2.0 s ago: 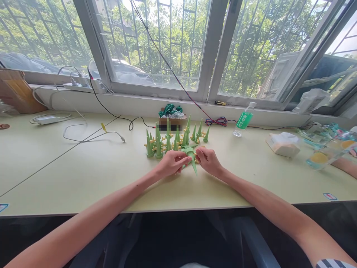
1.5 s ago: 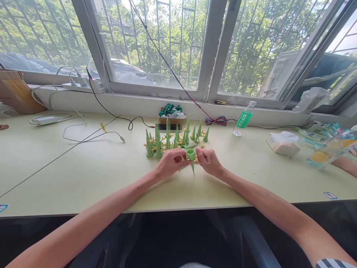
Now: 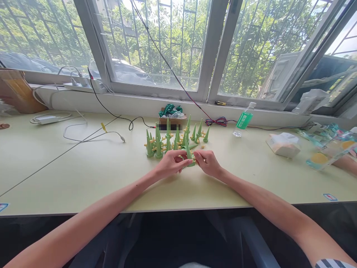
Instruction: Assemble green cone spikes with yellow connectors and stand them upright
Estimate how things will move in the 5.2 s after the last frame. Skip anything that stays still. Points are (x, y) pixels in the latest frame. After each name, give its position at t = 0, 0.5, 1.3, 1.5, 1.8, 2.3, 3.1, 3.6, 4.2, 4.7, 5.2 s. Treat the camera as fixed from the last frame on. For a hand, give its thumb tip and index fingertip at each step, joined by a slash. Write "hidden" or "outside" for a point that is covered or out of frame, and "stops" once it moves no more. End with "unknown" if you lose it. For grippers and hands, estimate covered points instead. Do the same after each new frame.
left hand: (193, 161)/(186, 165) (191, 155)/(188, 155) (191, 154)/(187, 168) (192, 157)/(185, 166) (193, 160)/(188, 163) (193, 161)/(192, 158) (189, 151)/(188, 162) (193, 158)/(187, 164) (193, 159)/(189, 154) (190, 152)/(189, 169) (193, 161)/(187, 168)
right hand: (194, 152)/(201, 163) (197, 148)/(201, 160) (196, 151)/(200, 161) (196, 150)/(201, 161) (196, 150)/(201, 163) (197, 149)/(202, 165) (201, 147)/(203, 160) (195, 151)/(201, 163) stops

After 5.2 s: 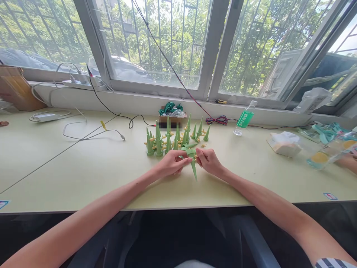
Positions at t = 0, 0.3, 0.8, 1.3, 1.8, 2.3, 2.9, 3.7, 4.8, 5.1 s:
green cone spike: (192, 159) (192, 159) (192, 157) (194, 152) (192, 156) (190, 153) (191, 156) stops
left hand: (193, 159)/(187, 166) (194, 163)/(190, 163) (193, 161)/(193, 160) (192, 158)/(188, 157) (189, 151)/(188, 165) (190, 153)/(186, 161) (192, 160)/(188, 163) (192, 152)/(187, 169) (193, 161)/(193, 158) (192, 159)/(194, 155)

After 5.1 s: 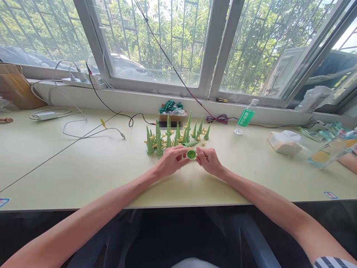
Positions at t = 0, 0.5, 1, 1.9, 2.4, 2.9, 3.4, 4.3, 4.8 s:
left hand: (192, 158)/(194, 154) (190, 147)/(190, 164) (191, 150)/(187, 162) (195, 162)/(194, 161) (192, 155)/(189, 155) (193, 151)/(190, 168) (196, 163)/(192, 164) (193, 160)/(193, 158) (192, 149)/(191, 164)

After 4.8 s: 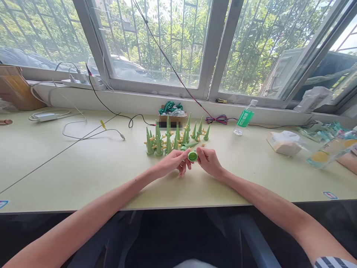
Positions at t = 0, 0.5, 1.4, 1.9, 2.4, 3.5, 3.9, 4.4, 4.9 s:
left hand: (191, 149)/(191, 165) (194, 158)/(188, 164) (192, 159)/(193, 158) (191, 151)/(188, 166) (194, 158)/(187, 163) (191, 159)/(192, 156) (192, 154)/(188, 160) (192, 151)/(192, 164) (196, 162)/(189, 166)

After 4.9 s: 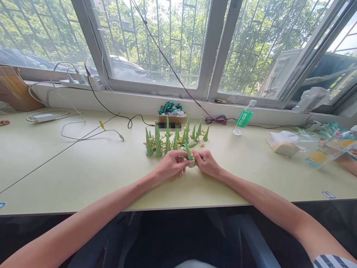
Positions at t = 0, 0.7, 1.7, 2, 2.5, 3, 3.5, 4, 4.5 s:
left hand: (195, 163)/(189, 167) (195, 162)/(190, 167) (193, 163)/(189, 168) (193, 162)/(186, 168) (192, 165)/(186, 168) (192, 164)/(187, 163) (192, 164)/(190, 157) stops
right hand: (193, 150)/(200, 164) (193, 150)/(200, 164) (190, 162)/(199, 168) (190, 162)/(199, 167) (200, 142)/(203, 152) (205, 144)/(200, 142) (204, 148)/(200, 146) (203, 146)/(199, 146) (200, 146)/(197, 144)

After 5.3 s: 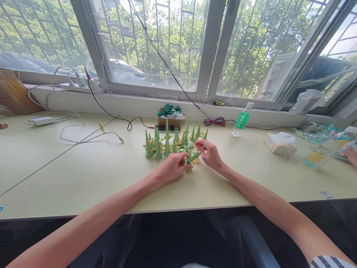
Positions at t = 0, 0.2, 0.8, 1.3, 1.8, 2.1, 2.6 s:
green cone spike: (189, 160) (189, 160) (188, 160) (187, 157) (183, 151) stops
small yellow connector: (195, 144) (195, 145) (194, 146) (195, 145) (195, 148) (193, 149) (190, 150)
left hand: (192, 166)/(187, 164) (192, 167)/(187, 164) (192, 166)/(185, 166) (190, 160)/(181, 163) (187, 154)/(184, 158) stops
right hand: (198, 146)/(195, 146) (197, 146)/(194, 147) (196, 148)/(193, 147) (196, 146)/(194, 147) (195, 147)/(195, 152) (195, 148)/(195, 153) (192, 152)/(192, 154)

